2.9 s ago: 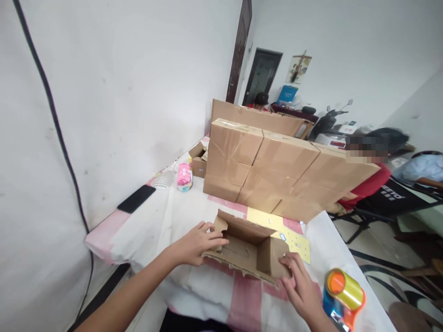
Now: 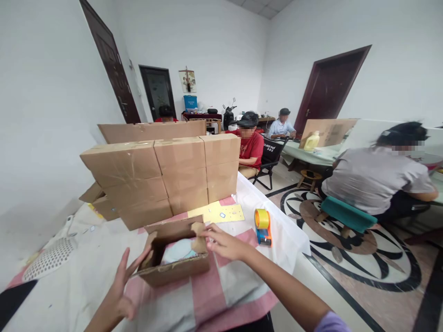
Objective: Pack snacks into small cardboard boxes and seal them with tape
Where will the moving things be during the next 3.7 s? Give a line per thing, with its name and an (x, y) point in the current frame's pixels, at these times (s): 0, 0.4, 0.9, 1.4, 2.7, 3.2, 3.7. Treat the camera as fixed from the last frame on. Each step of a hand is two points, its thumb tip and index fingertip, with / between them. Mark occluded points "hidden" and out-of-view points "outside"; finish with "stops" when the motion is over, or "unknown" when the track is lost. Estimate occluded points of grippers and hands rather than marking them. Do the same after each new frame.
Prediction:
small cardboard box with glossy taped flaps: (175, 253) (175, 251) (180, 244) (179, 246) hidden hidden (184, 250)
left hand: (133, 303)/(127, 244) (152, 254)/(132, 234) (156, 257)/(152, 237) (166, 265)/(162, 242) unknown
right hand: (207, 242)/(201, 234) (203, 228)/(201, 216) (199, 219)/(196, 210) (202, 231)/(195, 233) (265, 214)/(269, 212) (267, 218)/(261, 223) (263, 221)/(259, 224)

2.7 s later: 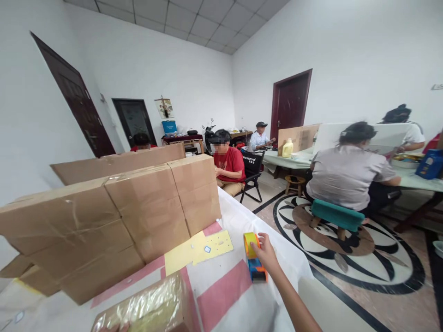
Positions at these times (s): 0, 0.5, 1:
right hand: (253, 240)/(257, 235) (255, 245)/(250, 251) (251, 248)/(249, 251)

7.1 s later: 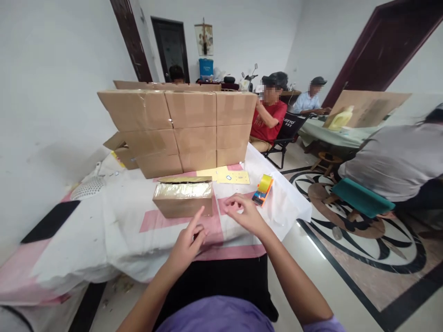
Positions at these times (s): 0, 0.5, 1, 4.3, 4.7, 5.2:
small cardboard box with glossy taped flaps: (183, 196) (183, 196) (182, 194) (229, 139) stops
small cardboard box with torn corrugated flaps: (121, 150) (121, 150) (121, 150) (43, 130) (140, 178) (152, 180)
left hand: (205, 229)/(202, 207) (189, 208)/(174, 190) (191, 201)/(189, 187) (42, 165)/(39, 173) (103, 198)/(103, 209) (124, 198)/(117, 193)
right hand: (227, 208)/(227, 205) (203, 183)/(205, 187) (191, 183)/(197, 183) (212, 167)/(213, 160) (175, 196)/(168, 189) (188, 199)/(189, 183)

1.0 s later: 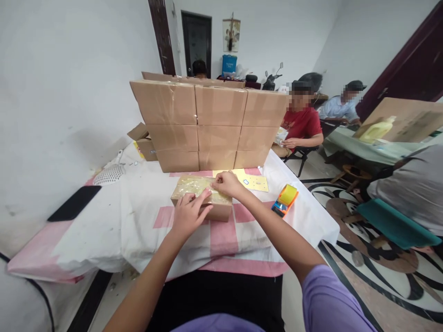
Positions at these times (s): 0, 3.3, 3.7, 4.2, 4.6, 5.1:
small cardboard box with glossy taped flaps: (202, 197) (258, 143) stops
small cardboard box with torn corrugated flaps: (143, 141) (86, 127) (173, 186) (187, 193) (195, 191) (200, 194)
left hand: (210, 206)/(209, 190) (73, 151)/(70, 159) (126, 191)/(124, 202) (144, 193)/(137, 187) (162, 198)/(161, 181) (164, 202)/(162, 186)
right hand: (211, 186)/(216, 186) (236, 171)/(237, 163) (194, 197)/(188, 189) (209, 204)/(211, 187) (212, 196)/(217, 191) (209, 197)/(213, 200)

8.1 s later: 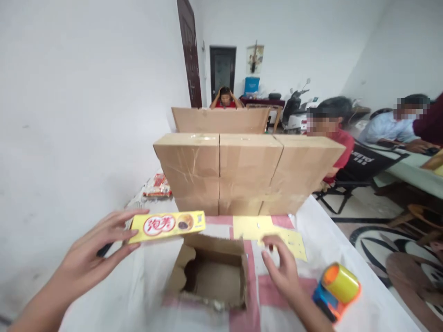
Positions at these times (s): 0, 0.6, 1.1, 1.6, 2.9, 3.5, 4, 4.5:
orange and blue tape dispenser with yellow roll: (336, 290) (336, 290) (336, 290) (336, 290) (336, 290) (336, 289) (330, 287) (295, 293)
small cardboard box with torn corrugated flaps: (210, 272) (210, 272) (208, 265) (213, 269) (217, 270) (219, 262) (220, 255) (223, 262)
yellow snack carton: (167, 225) (202, 255) (200, 276) (210, 277) (223, 273) hidden hidden hidden
left hand: (133, 237)/(140, 232) (171, 297)/(171, 274) (173, 308)/(181, 305) (179, 312)/(181, 306) (194, 267)/(180, 237) unknown
right hand: (265, 249)/(261, 244) (225, 274)/(220, 249) (216, 299)/(212, 263) (220, 287)/(226, 269) (250, 282)/(259, 240) (333, 273)/(357, 270) (332, 279)/(326, 276) (337, 306)/(297, 294)

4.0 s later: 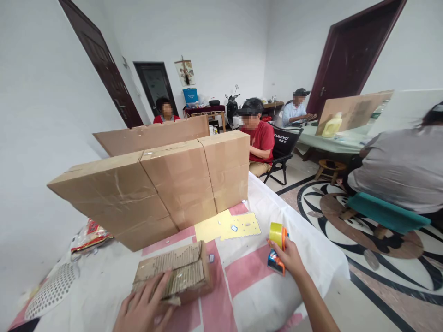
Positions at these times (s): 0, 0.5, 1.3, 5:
orange and blue tape dispenser with yellow roll: (278, 247) (243, 268) (259, 236) (259, 261)
left hand: (164, 297)/(170, 273) (241, 276)/(239, 285) (241, 300)/(232, 325) unknown
right hand: (271, 240)/(271, 240) (257, 258)/(236, 267) (273, 223)/(259, 231) (216, 300)/(219, 309)

